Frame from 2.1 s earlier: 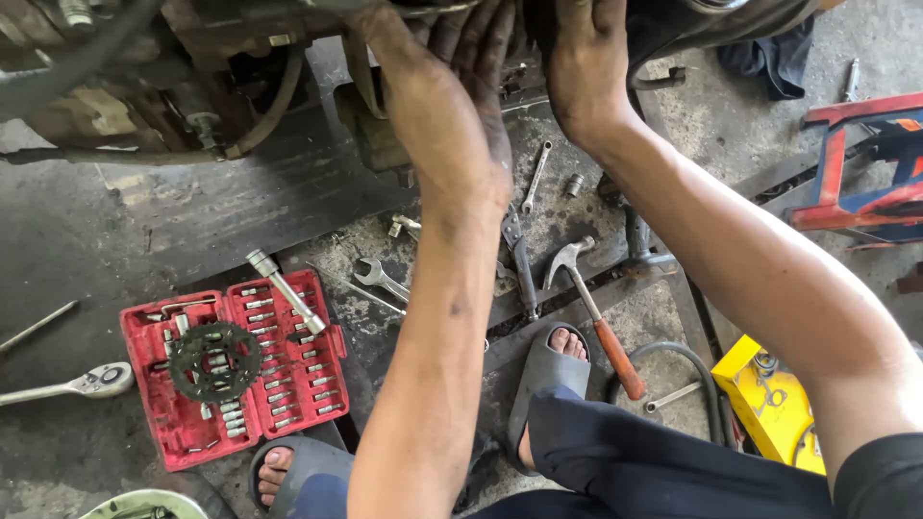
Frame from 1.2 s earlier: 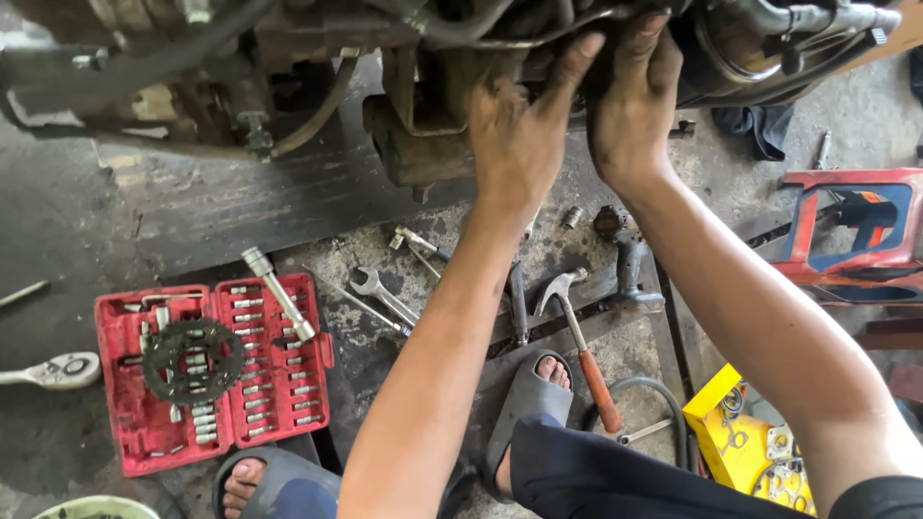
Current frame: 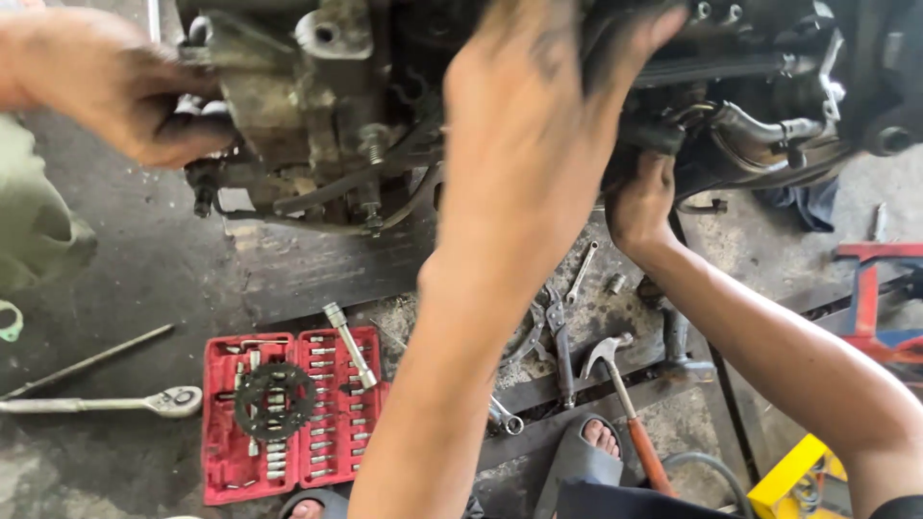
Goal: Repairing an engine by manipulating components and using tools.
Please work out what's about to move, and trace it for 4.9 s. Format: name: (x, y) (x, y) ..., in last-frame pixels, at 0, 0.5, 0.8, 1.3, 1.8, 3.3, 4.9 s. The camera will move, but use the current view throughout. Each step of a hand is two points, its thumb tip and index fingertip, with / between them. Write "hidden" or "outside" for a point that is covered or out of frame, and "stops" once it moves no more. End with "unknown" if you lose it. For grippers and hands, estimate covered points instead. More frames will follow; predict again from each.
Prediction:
left hand: (648, 24)/outside (692, 3)/(663, 8) (669, 57)/(645, 45) (589, 83)/(575, 71) (484, 76)/(471, 64) unknown
right hand: (662, 142)/(643, 126) (662, 152)/(632, 132) (651, 140)/(634, 127) (657, 127)/(634, 127) (634, 121)/(624, 122) (614, 164)/(608, 154) (597, 149)/(613, 133)

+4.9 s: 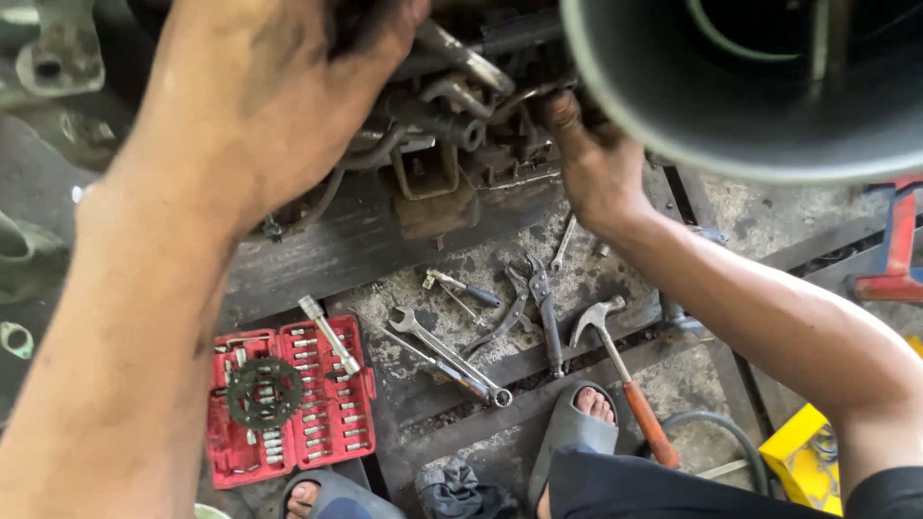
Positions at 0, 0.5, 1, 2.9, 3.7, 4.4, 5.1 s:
claw hammer with orange handle: (627, 382) (627, 382) (627, 382) (627, 382) (636, 376) (619, 295) (588, 249)
right hand: (555, 111)/(580, 86) (563, 83)/(569, 72) (549, 89)/(557, 84) (576, 291)/(556, 286) (614, 381)/(638, 348) (604, 292)/(621, 291) (572, 220)/(574, 205)

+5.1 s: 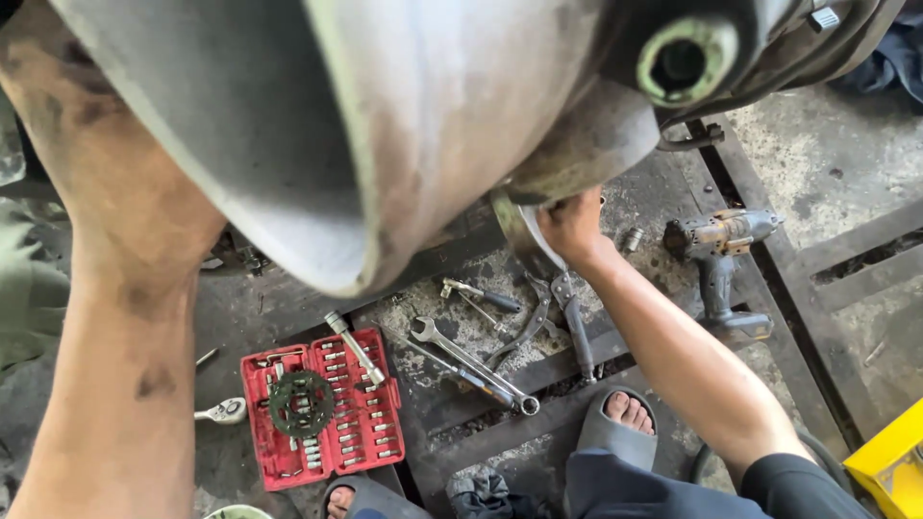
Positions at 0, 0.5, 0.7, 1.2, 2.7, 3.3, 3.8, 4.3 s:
claw hammer with orange handle: (562, 223) (564, 234) (561, 223) (569, 195) (569, 191) (625, 326) (634, 317) (629, 308)
left hand: (169, 132)/(171, 125) (97, 104)/(152, 63) (34, 83)/(121, 22) (68, 100)/(107, 36) (194, 89)/(129, 40) (161, 60)/(146, 23) (131, 5)/outside (166, 16)/outside
right hand: (541, 197)/(540, 181) (544, 192)/(536, 179) (534, 187)/(537, 188) (539, 183)/(549, 200) (545, 185)/(551, 185) (614, 321)/(613, 310) (606, 301)/(631, 304) (612, 306)/(632, 304)

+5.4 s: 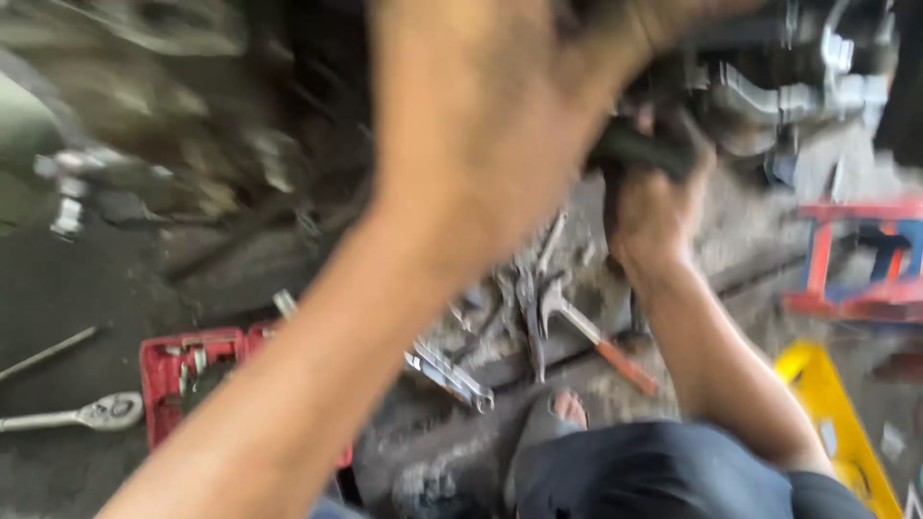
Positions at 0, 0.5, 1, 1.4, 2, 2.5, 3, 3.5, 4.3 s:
small silver banjo bolt: hidden hidden hidden hidden (383, 315) (385, 375) (361, 403) (611, 239) (715, 187)
left hand: (665, 17)/outside (405, 163)/(390, 139) (331, 380)/(321, 363) (353, 316)/(336, 298) (374, 323)/(376, 303) (389, 393)/(388, 368) (365, 421)/(362, 402) (609, 266)/(586, 244) (729, 202)/(700, 175)
right hand: (640, 120)/(633, 119) (665, 121)/(619, 131) (376, 264)/(376, 243) (377, 294)/(371, 270) (408, 326)/(405, 306) (422, 359)/(421, 342) (411, 288)/(414, 271) (706, 117)/(710, 109) (726, 188)/(732, 179)

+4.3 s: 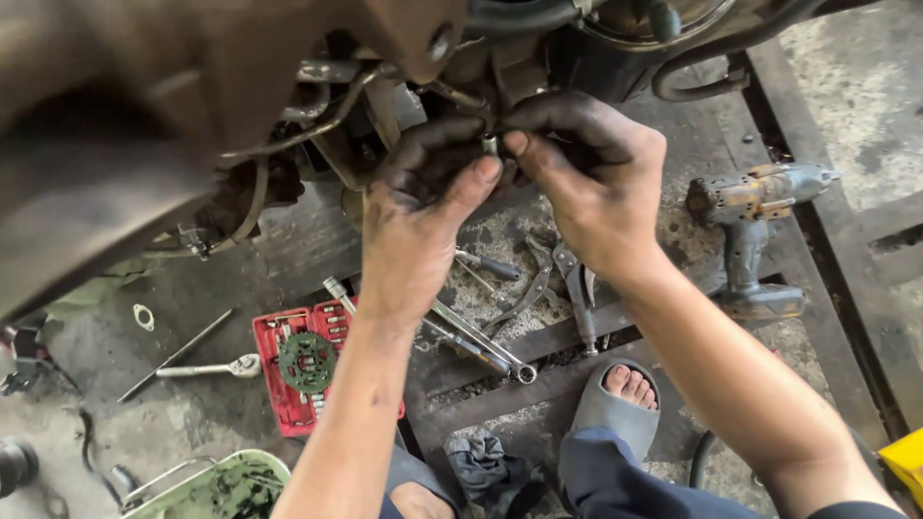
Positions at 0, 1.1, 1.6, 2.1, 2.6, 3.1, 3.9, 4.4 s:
left hand: (483, 164)/(477, 134) (389, 99)/(381, 89) (347, 87)/(366, 66) (331, 84)/(355, 67) (359, 81)/(366, 62) (328, 83)/(357, 64) (351, 81)/(362, 55) (346, 73)/(372, 64)
right hand: (516, 139)/(517, 126) (415, 113)/(419, 85) (345, 86)/(346, 73) (368, 82)/(378, 66) (353, 76)/(362, 56) (339, 79)/(363, 77) (312, 88)/(328, 66) (310, 94)/(330, 68)

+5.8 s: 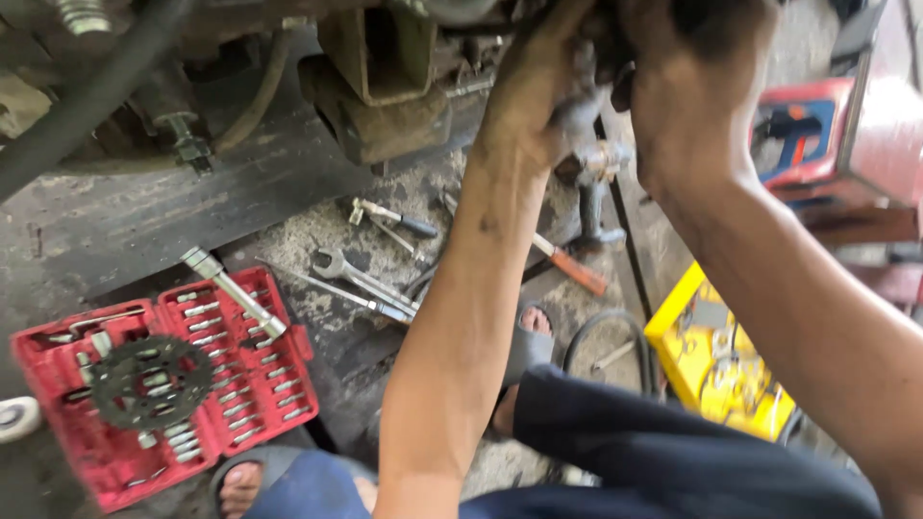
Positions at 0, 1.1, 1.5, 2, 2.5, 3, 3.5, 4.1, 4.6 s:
left hand: outside/(586, 30) (591, 6)/(592, 11) outside/(580, 8) outside/(583, 7) outside (591, 49)/(603, 41) (576, 34)/(580, 24) (588, 35)/(590, 33) (568, 71)/(588, 84)
right hand: outside/(637, 7) (662, 11)/outside outside (611, 1)/(636, 38) (654, 4)/(681, 39) (644, 48)/(648, 77) (624, 60)/(637, 63) (646, 29)/(633, 49) (604, 110)/(591, 113)

